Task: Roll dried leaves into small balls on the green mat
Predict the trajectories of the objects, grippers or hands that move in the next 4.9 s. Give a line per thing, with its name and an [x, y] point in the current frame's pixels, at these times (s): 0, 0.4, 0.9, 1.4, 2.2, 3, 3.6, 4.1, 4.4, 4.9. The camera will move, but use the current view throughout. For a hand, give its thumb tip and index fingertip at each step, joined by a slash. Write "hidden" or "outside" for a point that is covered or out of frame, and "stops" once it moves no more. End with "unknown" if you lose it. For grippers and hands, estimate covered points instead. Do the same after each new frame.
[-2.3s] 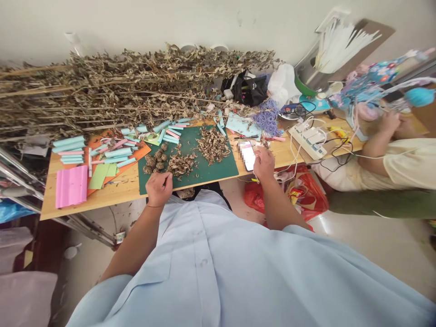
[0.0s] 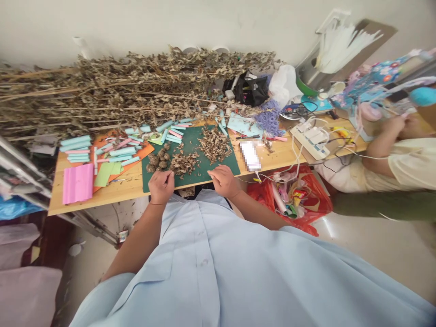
left hand: [175, 174]/[176, 174] [176, 175]/[178, 175] [176, 176]/[179, 177] [177, 175]/[179, 174] [184, 169]/[183, 169] [185, 171]/[184, 166] [185, 172]/[188, 173] [185, 172]/[187, 172] [184, 172]/[188, 174] [186, 173]/[187, 176]
right hand: [214, 178]/[207, 174] [208, 160]/[204, 158] [181, 154]/[182, 151] [192, 156]/[192, 156] [189, 169]/[188, 164] [189, 168]/[189, 161] stops

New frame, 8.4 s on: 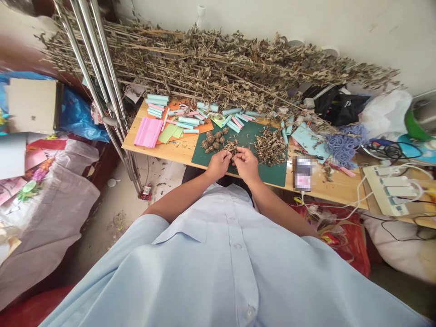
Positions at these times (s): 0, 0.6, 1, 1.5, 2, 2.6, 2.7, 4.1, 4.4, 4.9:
left hand: [230, 156]/[231, 160] [229, 155]/[230, 159] [230, 155]/[230, 158] [229, 151]/[230, 157] [229, 148]/[232, 146] [229, 155]/[230, 143] [229, 161]/[228, 144] [234, 162]/[229, 142] stops
right hand: [234, 157]/[236, 149] [238, 155]/[241, 148] [237, 154]/[240, 148] [235, 159]/[237, 151] [233, 175]/[231, 171] [245, 172]/[245, 169] [245, 172]/[245, 168] [234, 139]/[235, 133] [228, 139]/[226, 134] [240, 142]/[235, 138]

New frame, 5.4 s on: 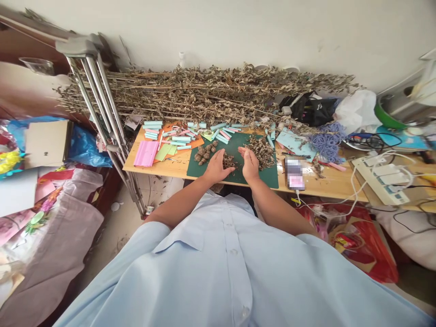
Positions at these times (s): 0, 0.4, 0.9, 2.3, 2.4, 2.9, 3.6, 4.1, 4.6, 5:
left hand: [233, 169]/[226, 150] [236, 181]/[236, 156] [236, 170]/[236, 160] [237, 159]/[237, 153] [236, 160]/[238, 155] [240, 164]/[237, 158] [238, 168]/[239, 160] [238, 167]/[238, 158] stops
right hand: [249, 152]/[241, 149] [251, 159]/[244, 155] [251, 160]/[243, 156] [250, 145]/[234, 141] [250, 146]/[235, 142] [253, 153]/[243, 148] [248, 159]/[245, 154] [239, 154]/[236, 147] [241, 153]/[241, 146] [240, 156]/[239, 149]

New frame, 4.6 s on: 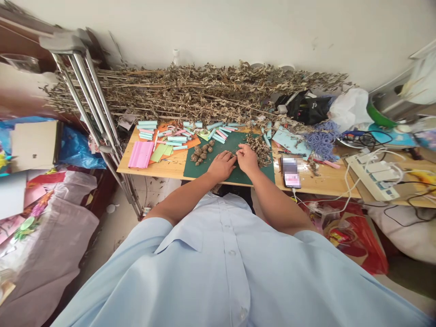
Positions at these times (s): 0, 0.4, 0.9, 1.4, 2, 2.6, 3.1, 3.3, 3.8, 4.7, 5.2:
small bunch of dried leaves: hidden hidden hidden hidden hidden hidden hidden hidden hidden [219, 148] [214, 158]
left hand: [234, 166]/[236, 157] [234, 166]/[234, 156] [232, 164]/[233, 163] [232, 165]/[233, 163] [236, 168]/[235, 161] [236, 168]/[235, 161] [236, 168]/[233, 163] [236, 166]/[233, 162] [238, 160]/[231, 162] [222, 131]/[216, 144] [210, 139]/[210, 155]
right hand: [238, 153]/[237, 146] [237, 156]/[236, 148] [238, 161]/[238, 154] [236, 172]/[235, 166] [229, 191]/[224, 191] [231, 188]/[226, 188] [246, 173]/[243, 171] [253, 168]/[250, 165] [254, 167]/[252, 165] [254, 168]/[251, 165] [249, 168]/[246, 166]

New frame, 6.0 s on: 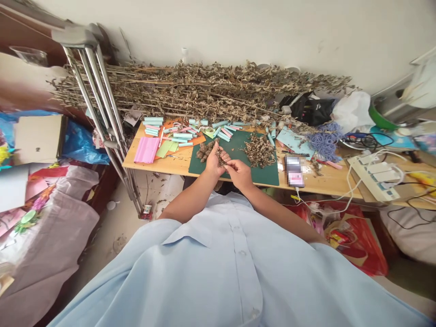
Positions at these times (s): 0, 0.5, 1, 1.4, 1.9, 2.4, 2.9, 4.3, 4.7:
left hand: [216, 140]/[221, 153] [215, 143]/[220, 155] [217, 143]/[223, 152] [217, 144]/[224, 154] [225, 148]/[226, 153] [223, 145]/[224, 151] [212, 139]/[218, 154] [227, 147]/[229, 151] [229, 153]/[229, 153]
right hand: [226, 166]/[226, 165] [221, 169]/[220, 167] [223, 164]/[222, 167] [225, 162]/[223, 165] [224, 161]/[222, 164] [224, 165]/[221, 165] [224, 173]/[219, 171] [233, 175]/[228, 173] [247, 176]/[242, 174]

